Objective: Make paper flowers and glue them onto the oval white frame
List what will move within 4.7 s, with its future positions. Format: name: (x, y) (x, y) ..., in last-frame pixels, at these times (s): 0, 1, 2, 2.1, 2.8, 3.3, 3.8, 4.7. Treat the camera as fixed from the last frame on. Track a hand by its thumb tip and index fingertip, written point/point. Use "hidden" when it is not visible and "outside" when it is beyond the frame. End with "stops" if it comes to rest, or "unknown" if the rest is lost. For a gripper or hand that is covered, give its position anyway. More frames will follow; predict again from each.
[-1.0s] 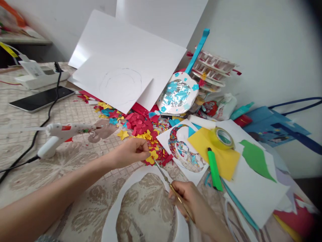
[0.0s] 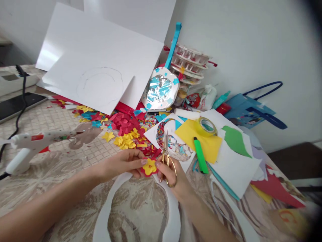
yellow and red paper flower: (149, 167) (142, 148) (141, 148) (141, 148) (141, 148) (140, 149) (140, 150) (148, 174)
gold-handled scissors: (167, 157) (162, 170) (160, 175) (160, 175) (160, 176) (160, 177) (160, 173) (161, 166)
left hand: (150, 163)/(146, 166) (141, 151)/(135, 154) (139, 150)/(131, 154) (139, 150)/(131, 154) (139, 151)/(130, 154) (139, 150)/(131, 153) (142, 152)/(132, 153) (149, 169)/(146, 174)
right hand: (156, 162)/(157, 167) (158, 174)/(162, 186) (151, 182)/(167, 190) (152, 180)/(167, 190) (153, 181)/(166, 190) (156, 180)/(163, 193) (159, 176)/(164, 191) (150, 172)/(154, 177)

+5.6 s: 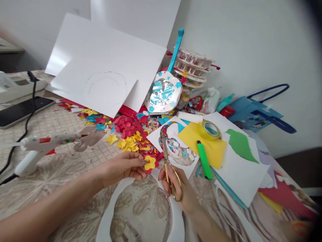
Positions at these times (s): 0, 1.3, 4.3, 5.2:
yellow and red paper flower: (149, 163) (145, 149) (145, 143) (150, 151)
gold-handled scissors: (168, 166) (160, 178) (186, 152) (186, 152)
left hand: (149, 162)/(144, 166) (141, 151)/(139, 157) (146, 148)/(141, 149) (153, 155)/(147, 159)
right hand: (166, 165)/(160, 180) (158, 180)/(162, 197) (253, 160)/(244, 157) unknown

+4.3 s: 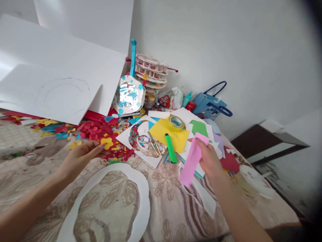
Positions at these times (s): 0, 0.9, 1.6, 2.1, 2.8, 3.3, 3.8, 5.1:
yellow and red paper flower: (107, 143) (112, 148) (124, 151) (119, 154) (118, 153) (119, 154) stops
pink paper strip: (194, 159) hidden (180, 134) stops
left hand: (107, 146)/(104, 149) (113, 151)/(110, 156) (122, 152)/(122, 154) (115, 154)/(121, 151) (114, 155)/(120, 153) (116, 155)/(119, 156) (118, 155)/(118, 159) (116, 157)/(115, 162)

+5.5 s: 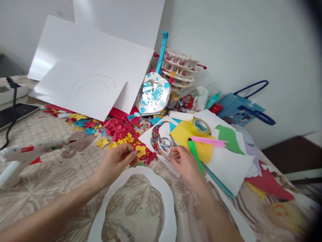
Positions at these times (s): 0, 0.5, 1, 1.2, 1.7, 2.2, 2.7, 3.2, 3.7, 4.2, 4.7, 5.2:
yellow and red paper flower: (141, 151) (142, 152) (142, 153) (141, 152) (147, 160) (147, 160) (143, 154) (138, 146) stops
gold-handled scissors: (174, 145) (176, 149) (172, 150) (168, 156) (160, 161) (160, 160) (159, 163) (153, 172) stops
left hand: (139, 153)/(136, 156) (140, 153)/(136, 155) (140, 154)/(136, 157) (141, 152)/(135, 157) (144, 162)/(142, 168) (143, 163)/(142, 169) (141, 156)/(138, 160) (133, 149)/(132, 151) stops
right hand: (174, 156)/(173, 153) (180, 155)/(181, 153) (164, 159)/(166, 159) (157, 165)/(160, 168) (150, 167)/(149, 170) (150, 165)/(150, 169) (153, 166)/(154, 174) (151, 173)/(154, 191) (150, 174)/(154, 191) (147, 176)/(154, 191) stops

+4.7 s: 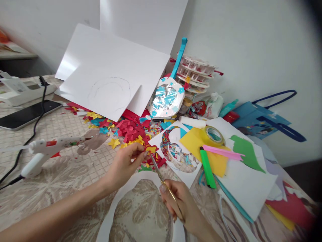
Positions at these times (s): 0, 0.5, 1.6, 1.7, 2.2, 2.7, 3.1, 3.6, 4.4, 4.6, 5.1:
gold-handled scissors: (163, 182) (163, 182) (163, 182) (163, 182) (164, 183) (163, 183) (163, 185) (163, 183) (163, 182) (163, 182) (172, 175)
right hand: (158, 184)/(164, 200) (157, 184)/(165, 200) (159, 184)/(165, 202) (159, 184)/(165, 201) (159, 184)/(166, 201) (158, 184)/(166, 201) (156, 188)/(166, 203) (159, 184)/(165, 201) (157, 185)/(165, 201) (157, 184)/(165, 201) (167, 178)/(173, 185)

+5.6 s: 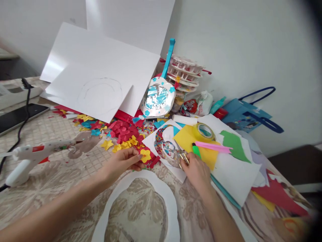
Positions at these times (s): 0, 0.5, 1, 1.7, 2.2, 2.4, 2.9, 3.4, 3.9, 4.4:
yellow and red paper flower: (145, 156) (147, 159) (143, 161) (141, 168) (143, 168) (143, 168) (143, 169) (144, 172) (145, 175) (149, 168)
left hand: (145, 155)/(140, 159) (147, 159)/(143, 163) (140, 166)/(142, 168) (142, 170)/(139, 173) (145, 173)/(140, 175) (145, 172)/(140, 175) (145, 173)/(141, 176) (146, 176)/(141, 179) (147, 179)/(142, 183) (151, 170)/(146, 174)
right hand: (184, 159)/(187, 159) (168, 161)/(166, 161) (148, 166)/(145, 165) (146, 166)/(147, 167) (144, 171)/(146, 169) (145, 171)/(147, 169) (146, 172)/(147, 170) (145, 174)/(146, 170) (145, 176)/(146, 171) (151, 170)/(152, 166)

